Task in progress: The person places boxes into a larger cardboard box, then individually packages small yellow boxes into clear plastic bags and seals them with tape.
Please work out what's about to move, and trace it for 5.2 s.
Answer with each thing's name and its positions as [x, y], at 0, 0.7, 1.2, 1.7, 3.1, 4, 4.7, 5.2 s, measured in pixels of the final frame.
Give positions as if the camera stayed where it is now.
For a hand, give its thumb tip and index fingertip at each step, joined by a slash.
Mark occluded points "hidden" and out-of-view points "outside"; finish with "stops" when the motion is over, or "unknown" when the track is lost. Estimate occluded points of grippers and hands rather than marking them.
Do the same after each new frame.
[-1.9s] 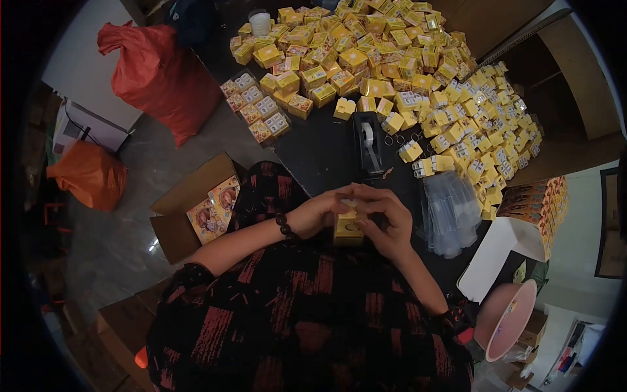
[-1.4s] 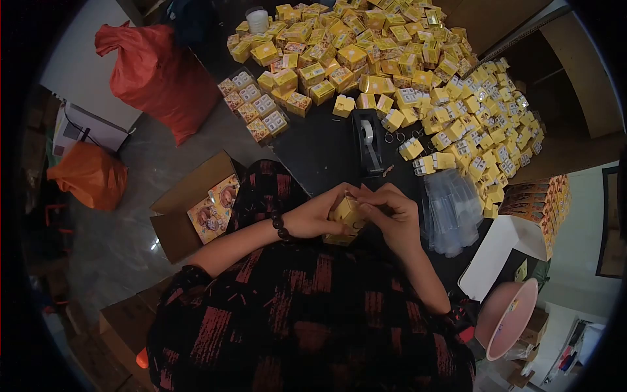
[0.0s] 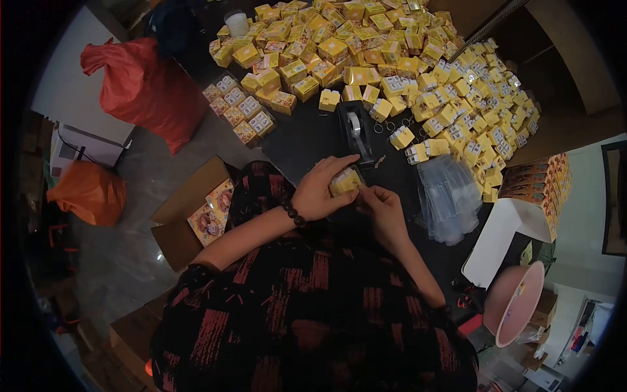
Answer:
clear pack of yellow boxes: [344, 183] [341, 182] [341, 173] [290, 149] [266, 146] stops
clear plastic sleeve: hidden hidden hidden hidden [344, 209] [338, 211] [291, 130] [300, 146]
small yellow box: [370, 95] [370, 95] [370, 95] [370, 95] [370, 95] [350, 75] [323, 172] [321, 192]
left hand: [352, 192]/[356, 157] [344, 159]/[355, 156] [318, 145]/[349, 151] [300, 161]/[292, 137] [340, 220]/[339, 213] [313, 221]/[327, 208] [309, 187]/[284, 131] [312, 194]/[293, 143]
right hand: [362, 189]/[360, 200] [378, 155]/[377, 158] [356, 196]/[353, 205] [462, 169]/[474, 161] [356, 224]/[351, 214] [352, 80]/[359, 60] [348, 155]/[331, 150] [321, 206]/[324, 167]

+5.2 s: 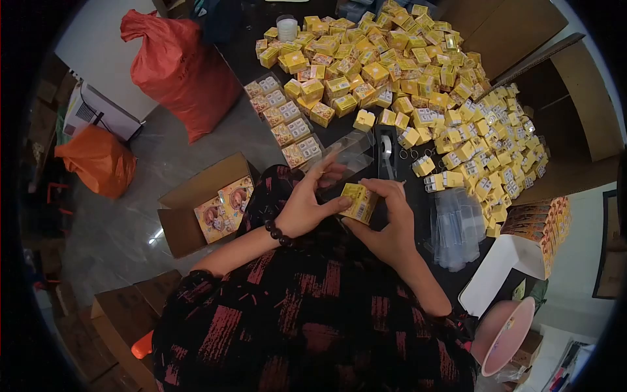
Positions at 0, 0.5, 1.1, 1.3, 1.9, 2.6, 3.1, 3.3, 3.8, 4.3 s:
clear plastic sleeve: [343, 157] [337, 154] [344, 171] [346, 170] [356, 175] [351, 196] [352, 203] [352, 202] [351, 201] [347, 200]
small yellow box: [359, 202] [358, 202] [379, 168] [386, 167] [371, 171] [352, 202] [353, 205] [353, 204] [351, 202] [346, 200]
left hand: [349, 203]/[335, 153] [342, 196]/[329, 149] [337, 189]/[341, 164] [336, 188]/[341, 165] [346, 200]/[355, 177] [342, 214]/[352, 183] [345, 212]/[344, 176] [344, 211]/[344, 173] [344, 210]/[349, 177] [339, 208]/[345, 175]
right hand: [354, 215]/[369, 179] [365, 204]/[375, 177] [385, 179]/[390, 150] [385, 180]/[394, 149] [382, 184]/[391, 164] [364, 201]/[360, 192] [359, 207]/[356, 194] [361, 203]/[359, 188] [360, 199]/[356, 192] [358, 191]/[355, 190]

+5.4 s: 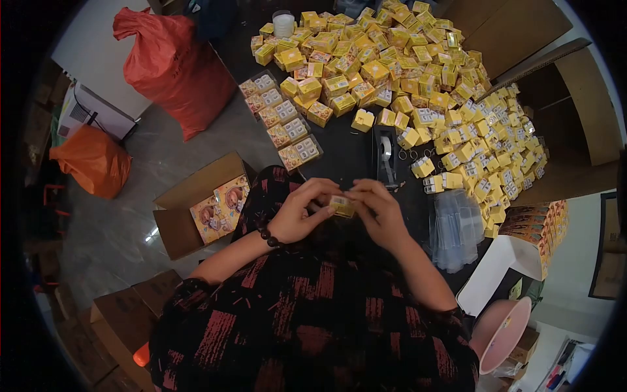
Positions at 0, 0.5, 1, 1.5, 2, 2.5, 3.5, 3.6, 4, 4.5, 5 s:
clear plastic sleeve: [342, 208] [300, 238] [342, 202] [347, 206] [352, 204] [347, 224] [359, 211] [364, 205] [368, 203] [369, 195] [376, 199]
small yellow box: [342, 206] [276, 241] [331, 203] [333, 215] [338, 224] [344, 233] [351, 222] [355, 215] [359, 212] [363, 203] [363, 209]
yellow keychain toy: [423, 122] [423, 119] [366, 217] [351, 215] [351, 207] [349, 215] [363, 204] [368, 197] [373, 197] [371, 189] [376, 195]
left hand: [333, 212]/[340, 193] [272, 255]/[293, 229] [341, 218]/[346, 182] [352, 234]/[352, 194] [352, 226]/[354, 192] [343, 204]/[359, 196] [359, 202]/[371, 188] [365, 192]/[377, 180] [370, 192]/[381, 181] [363, 195]/[373, 174] [369, 209]/[380, 180]
right hand: [355, 201]/[351, 195] [425, 126]/[425, 107] [369, 230]/[368, 200] [361, 228]/[359, 221] [365, 215]/[375, 195] [353, 224]/[360, 214] [390, 199]/[393, 189] [397, 183]/[397, 178] [396, 196]/[393, 195] [387, 201]/[385, 200] [385, 208]/[382, 218]

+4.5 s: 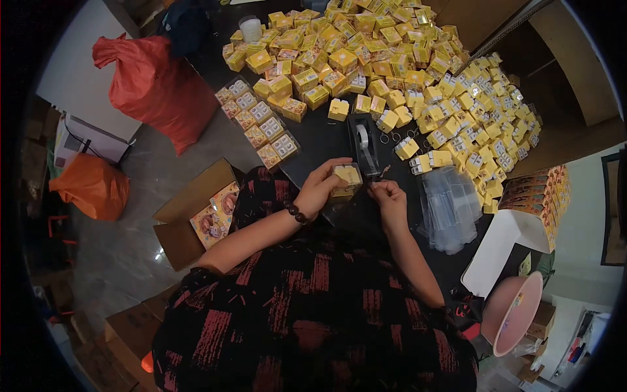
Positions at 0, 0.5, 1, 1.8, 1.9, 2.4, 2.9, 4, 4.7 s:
clear plastic sleeve: [345, 181] [348, 183] [345, 192] [341, 178] [339, 176] [342, 193] [231, 85] [225, 87] [225, 87]
small yellow box: [342, 191] [342, 197] [342, 202] [346, 191] [344, 190] [340, 209] hidden [216, 91] [216, 91]
yellow keychain toy: [347, 175] [349, 180] [349, 183] [338, 169] [336, 167] [343, 183] hidden [233, 82] [233, 82]
clear plastic sleeve: hidden hidden hidden hidden hidden hidden hidden [351, 192] [359, 220]
left hand: [342, 183]/[351, 161] [349, 196]/[355, 165] [344, 181]/[356, 164] [322, 158]/[347, 158] [317, 156]/[342, 157] [317, 165]/[353, 179] [234, 86]/[230, 66] [354, 210]/[354, 193] [345, 235]/[345, 230]
right hand: [373, 187]/[370, 186] [366, 194]/[364, 204] [376, 179]/[379, 188] [375, 188]/[375, 191] [370, 197]/[368, 202] [349, 214]/[360, 218] [455, 190]/[472, 187] [376, 201]/[381, 200] [359, 242]/[351, 228]

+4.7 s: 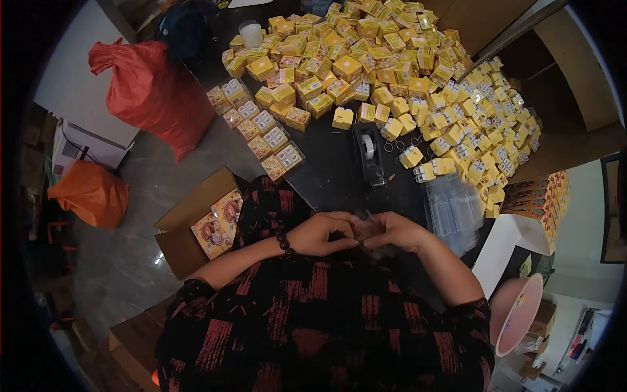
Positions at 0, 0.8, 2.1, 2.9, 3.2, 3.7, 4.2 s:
clear plastic sleeve: [366, 231] [354, 219] [305, 163] [331, 181] [335, 177] [332, 185] [354, 181]
small yellow box: [382, 114] [382, 114] [325, 213] [373, 171] [391, 163] [356, 177] [356, 183]
left hand: [353, 247]/[353, 242] [328, 231]/[343, 215] [333, 213]/[308, 155] [325, 201]/[333, 174] [324, 200]/[332, 173] [329, 205]/[339, 179] [317, 223]/[316, 199]
right hand: [366, 252]/[358, 239] [383, 121]/[384, 100] [338, 220]/[330, 195] [372, 184]/[377, 153] [401, 164]/[405, 144] [364, 186]/[363, 167] [366, 195]/[373, 170]

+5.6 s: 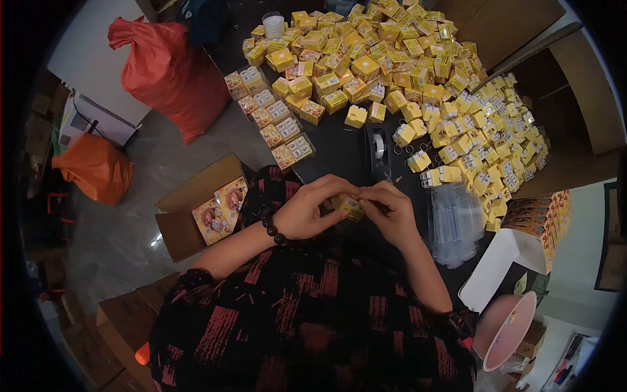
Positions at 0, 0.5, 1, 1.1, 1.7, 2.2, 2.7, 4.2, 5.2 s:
clear plastic sleeve: [347, 207] [338, 226] [343, 196] [349, 196] [337, 197] [340, 216] [340, 220] [350, 209] [360, 190]
small yellow box: [348, 207] [327, 210] [333, 198] [333, 201] [336, 219] [339, 234] [340, 231] [341, 219] hidden
yellow keychain toy: [418, 161] [418, 158] [373, 194] [358, 197] [329, 204] [340, 212] [336, 215] [356, 203] [361, 188]
left hand: [346, 213]/[357, 193] [322, 216]/[326, 191] [337, 210]/[345, 175] [333, 203]/[344, 169] [338, 225]/[339, 180] [330, 190]/[355, 193] [335, 201]/[352, 207] [356, 198]/[367, 180] [366, 196]/[369, 169]
right hand: [366, 205]/[359, 195] [418, 164]/[427, 143] [366, 207]/[398, 171] [358, 209]/[372, 177] [354, 206]/[353, 198] [354, 215]/[353, 191] [355, 201]/[354, 194] [398, 184]/[400, 176] [387, 202]/[384, 204]

